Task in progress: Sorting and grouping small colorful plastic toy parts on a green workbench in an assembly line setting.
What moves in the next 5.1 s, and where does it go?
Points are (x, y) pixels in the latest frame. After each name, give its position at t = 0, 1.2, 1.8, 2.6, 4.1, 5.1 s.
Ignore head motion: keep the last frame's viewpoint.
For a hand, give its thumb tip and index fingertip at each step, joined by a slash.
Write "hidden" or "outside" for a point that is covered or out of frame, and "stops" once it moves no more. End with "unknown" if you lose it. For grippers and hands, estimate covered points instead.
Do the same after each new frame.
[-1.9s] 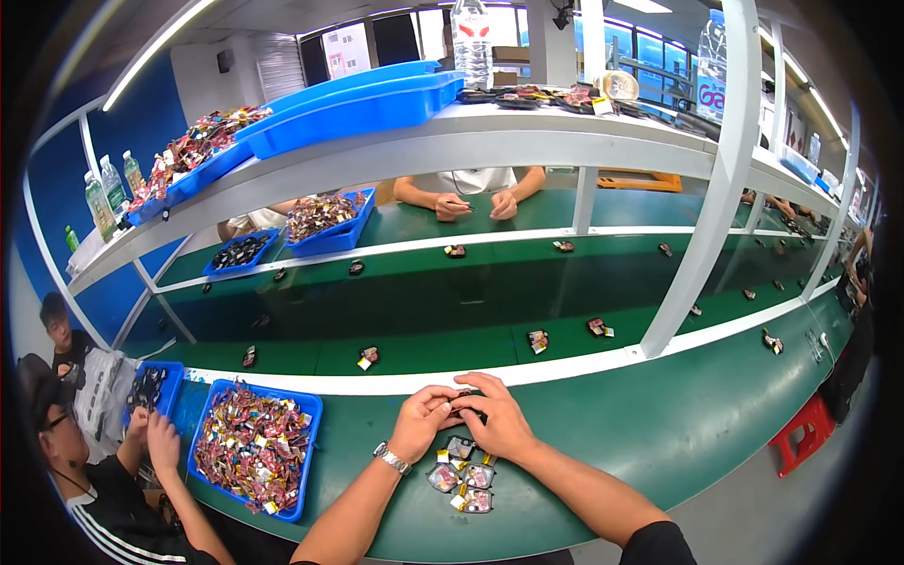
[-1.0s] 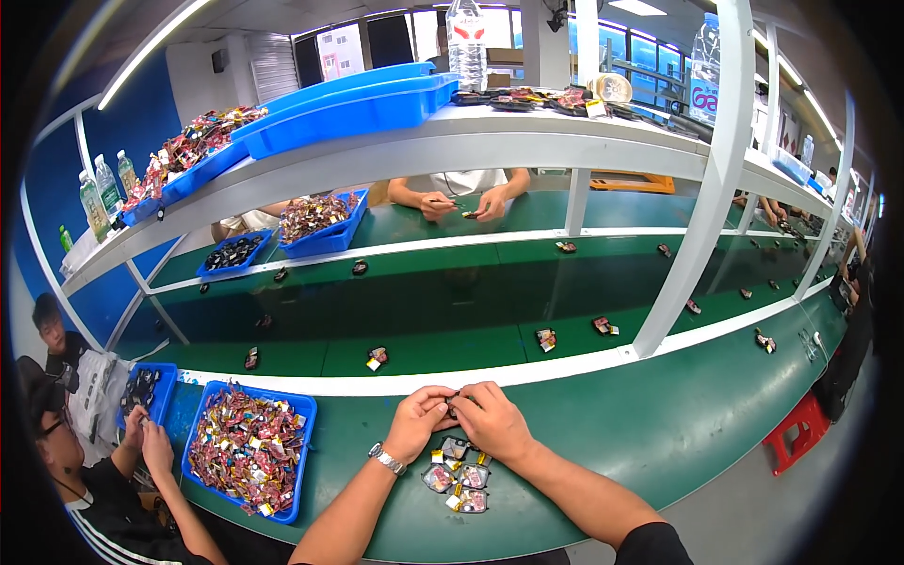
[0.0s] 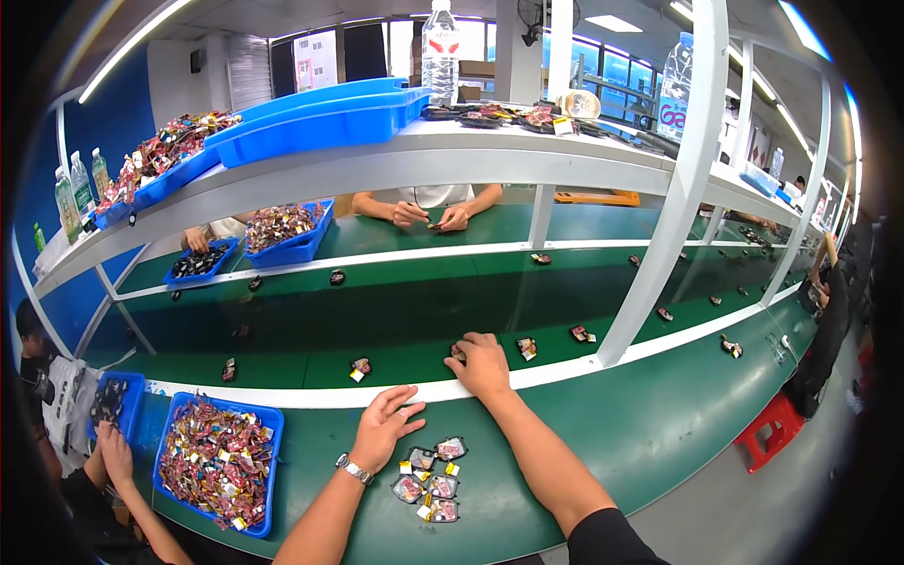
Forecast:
black plastic shell with red circuit board: (459, 350) (589, 333) stops
black plastic shell with red circuit board: (527, 347) (427, 419) (431, 418) (431, 418) (427, 417) (424, 417)
left hand: (406, 411)/(407, 388) (417, 417)/(426, 398) (421, 428)/(425, 405) (420, 425)/(426, 411) (414, 423)/(417, 411) (415, 420)/(421, 407)
right hand: (451, 361)/(460, 345) (440, 430)/(439, 420) (435, 429)/(433, 422) (431, 429)/(430, 422) (426, 434)/(419, 421) (431, 428)/(428, 417)

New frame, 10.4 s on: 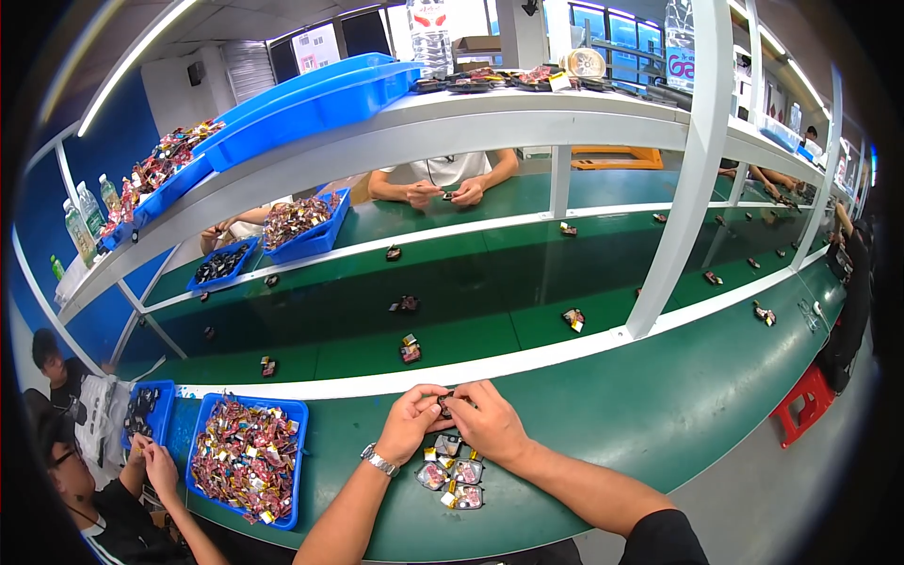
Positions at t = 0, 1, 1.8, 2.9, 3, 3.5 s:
black plastic shell with red circuit board: (446, 404) (492, 331) (507, 333) stops
black plastic shell with board and yellow battery: (573, 319) (573, 319) (516, 348) (412, 412) stops
left hand: (438, 405)/(446, 392) (434, 397)/(435, 373) (431, 396)/(440, 383) stops
right hand: (456, 411)/(453, 404) (495, 334)/(498, 318) (535, 348)/(536, 312) (452, 410)/(447, 402) stops

